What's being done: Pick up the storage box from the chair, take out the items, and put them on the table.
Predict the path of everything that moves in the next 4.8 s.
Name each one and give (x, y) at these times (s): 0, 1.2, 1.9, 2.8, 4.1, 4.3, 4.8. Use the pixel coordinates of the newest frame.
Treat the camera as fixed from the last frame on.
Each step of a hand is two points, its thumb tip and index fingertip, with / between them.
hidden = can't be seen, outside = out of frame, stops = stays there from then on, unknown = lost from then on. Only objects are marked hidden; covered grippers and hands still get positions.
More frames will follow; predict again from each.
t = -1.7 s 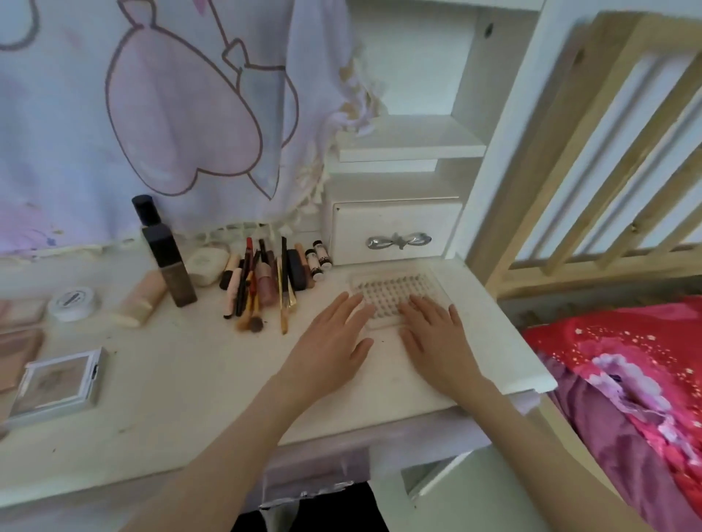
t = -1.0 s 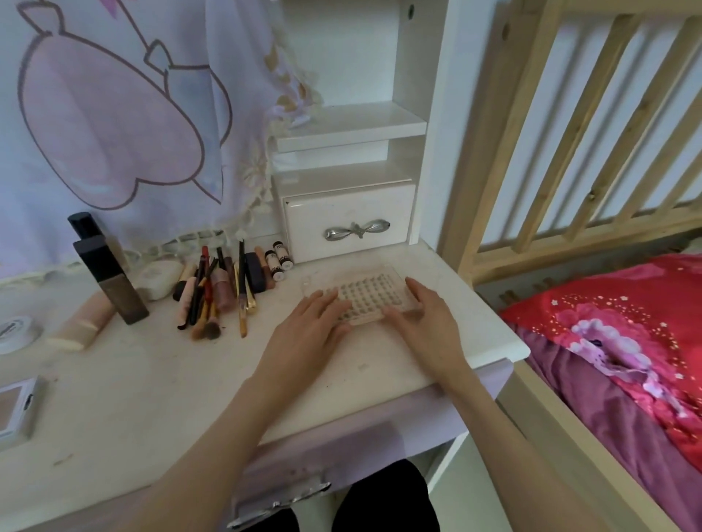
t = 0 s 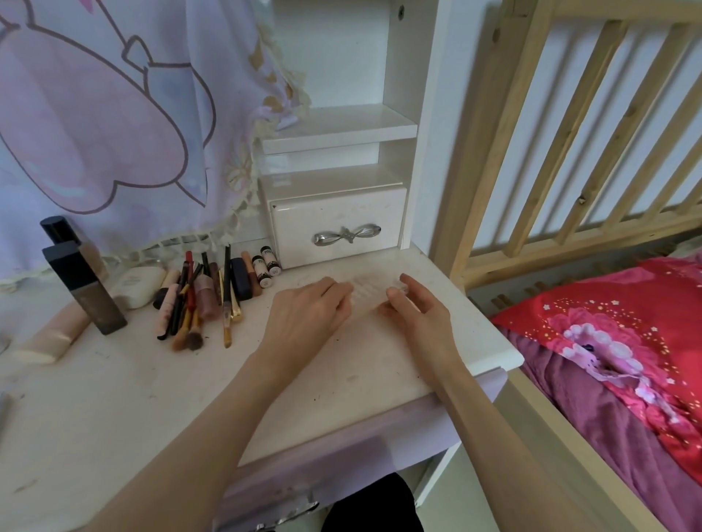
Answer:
clear false eyelash case: (371, 291) (363, 298) (367, 286) (330, 304) (363, 304) stops
left hand: (342, 293)/(342, 300) (361, 310)/(371, 298) (361, 303)/(367, 279) (333, 268)/(345, 262) (335, 239)/(340, 214) (341, 237)/(346, 207) (312, 274)/(316, 236)
right hand: (386, 291)/(396, 272) (377, 298)/(385, 277) (372, 297)/(384, 266) (362, 289)/(378, 268) (380, 330)/(370, 297) (381, 328)/(371, 295) (360, 319)/(364, 283)

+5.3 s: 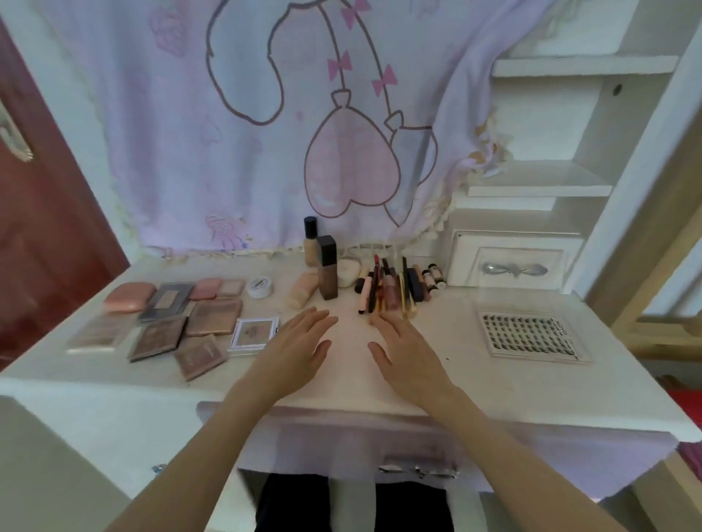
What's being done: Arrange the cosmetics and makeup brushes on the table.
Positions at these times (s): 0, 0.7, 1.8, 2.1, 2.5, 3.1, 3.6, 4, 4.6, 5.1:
square silver mirrored compact: (254, 333) (266, 336) (302, 305) (309, 307) (312, 312) (305, 310) (295, 314) (292, 306) (281, 308) (267, 305)
left hand: (324, 343)/(334, 318) (266, 354)/(269, 310) (277, 304)/(286, 293) (310, 328)/(287, 274) (314, 331)/(299, 278) (310, 329)/(297, 271) (295, 334)/(292, 282) (271, 299)/(286, 293) (278, 293)/(292, 293) (267, 293)/(280, 282)
right hand: (369, 338)/(370, 308) (289, 338)/(288, 316) (312, 303)/(309, 303) (318, 307)/(318, 307) (320, 293)/(301, 299) (309, 295)/(286, 297) (300, 295)/(278, 302) (279, 329)/(286, 282) (258, 335)/(275, 280) (247, 333)/(260, 279)

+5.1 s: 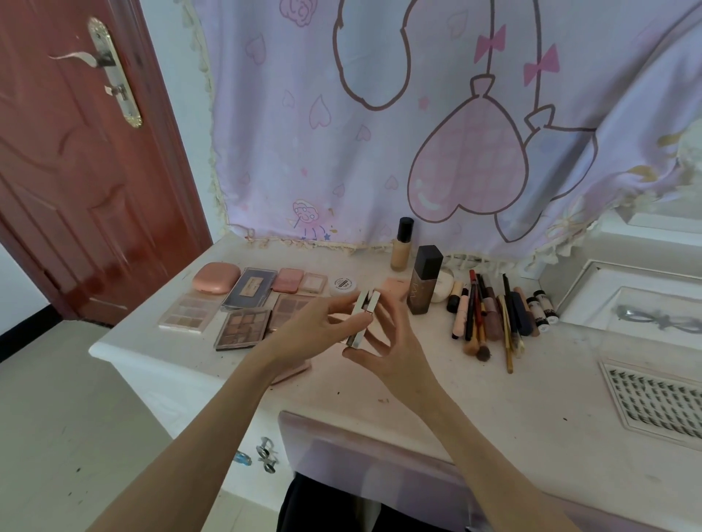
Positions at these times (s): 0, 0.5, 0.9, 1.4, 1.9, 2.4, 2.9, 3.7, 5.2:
square silver mirrored compact: (363, 318) (380, 312) (376, 317) (389, 307) (377, 297) (283, 224) (238, 204) stops
left hand: (373, 311)/(387, 300) (387, 335)/(391, 288) (366, 287)/(374, 273) (373, 307)/(368, 279) (379, 327)/(371, 290) (295, 269)/(290, 245) (249, 249)/(238, 230) (247, 255)/(228, 237) (269, 293)/(255, 270)
right hand: (344, 350)/(364, 292) (397, 299)/(360, 301) (391, 311)/(354, 311) (396, 309)/(367, 300) (377, 303)/(358, 293) (311, 238)/(302, 243) (267, 217)/(265, 226) (269, 230)/(262, 233) (278, 296)/(283, 277)

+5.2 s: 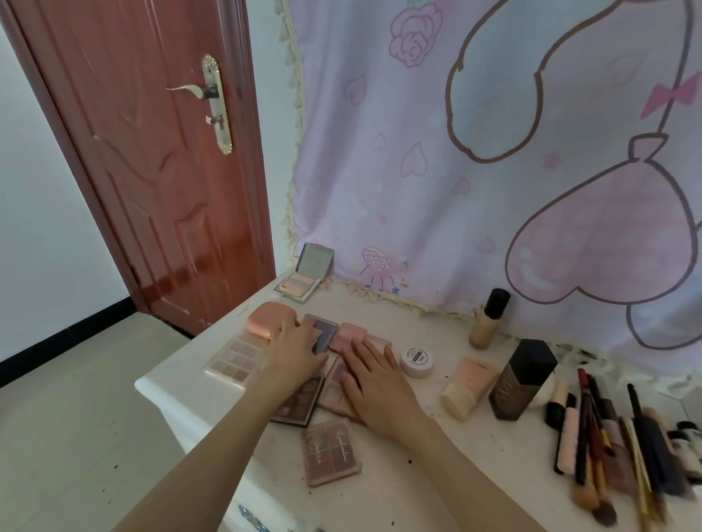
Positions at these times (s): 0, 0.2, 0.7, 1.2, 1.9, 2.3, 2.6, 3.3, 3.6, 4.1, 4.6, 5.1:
dark rectangular powder compact: (321, 331) (319, 333) (320, 285) (368, 301) (402, 316) (408, 320) (396, 329) (369, 329) (368, 329) (361, 277) (349, 266) (348, 267)
left hand: (324, 351)/(312, 320) (324, 354)/(313, 335) (335, 292)/(316, 271) (363, 303)/(351, 274) (390, 324)/(409, 296) (396, 321)/(412, 296) (385, 319)/(405, 303) (360, 270)/(367, 286) (367, 265)/(374, 261) (367, 313)/(316, 270) (358, 304)/(313, 272) (354, 305)/(314, 279)
right hand: (334, 366)/(342, 336) (344, 370)/(343, 338) (364, 332)/(356, 327) (394, 316)/(394, 298) (405, 300)/(393, 291) (408, 305)/(398, 294) (407, 313)/(398, 297) (396, 312)/(383, 310) (392, 309)/(379, 313) (386, 287)/(376, 296) (374, 280)/(363, 295) (374, 283)/(365, 283)

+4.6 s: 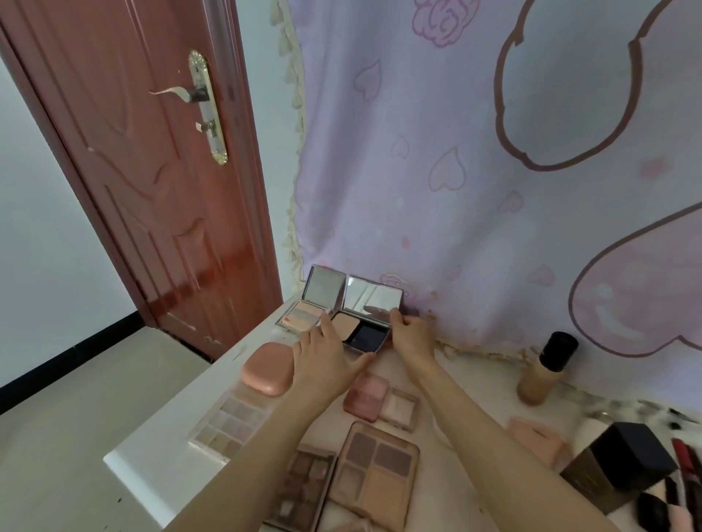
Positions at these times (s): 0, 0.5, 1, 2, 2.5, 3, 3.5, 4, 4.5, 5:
pink four-pan contour palette: (374, 474) (374, 474) (374, 474) (406, 449) (457, 457) (444, 478) (398, 486) (407, 437) (423, 346) (412, 351)
left hand: (376, 345)/(321, 304) (371, 346)/(322, 312) (347, 370)/(340, 340) (388, 449)/(384, 415) (464, 510)/(445, 458) outside/(470, 474) (366, 374)/(386, 388) (388, 320)/(407, 321) (361, 428)/(343, 373) (364, 429)/(345, 368)
right hand: (394, 311)/(382, 329) (395, 315)/(383, 315) (383, 350)/(373, 343) (398, 492)/(405, 420) (475, 449)/(465, 393) (459, 492)/(439, 411) outside/(407, 439) (437, 384)/(421, 398) (458, 329)/(443, 330) (449, 340)/(439, 341)

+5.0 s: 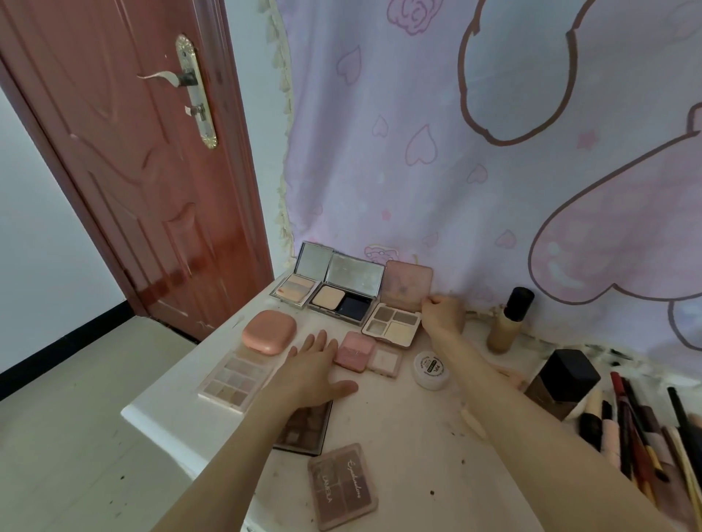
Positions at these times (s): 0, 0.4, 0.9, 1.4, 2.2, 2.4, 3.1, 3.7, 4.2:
rounded peach compact: (269, 331) (269, 331) (269, 331) (273, 328) (329, 367) (347, 367) (377, 355) (368, 363) (343, 363)
left hand: (354, 379)/(335, 331) (355, 380)/(336, 332) (317, 339)/(311, 319) (289, 335)/(257, 311) (345, 397)/(323, 346) (370, 397)/(338, 347) (378, 374)/(379, 346) (354, 366)/(373, 343) (310, 311)/(335, 301)
right hand: (428, 303)/(420, 306) (426, 303)/(421, 301) (362, 340)/(351, 332) (283, 427)/(279, 376) (356, 341)/(333, 330) (371, 341)/(335, 342) (392, 343)/(356, 357) (365, 366)/(348, 343) (352, 406)/(331, 346)

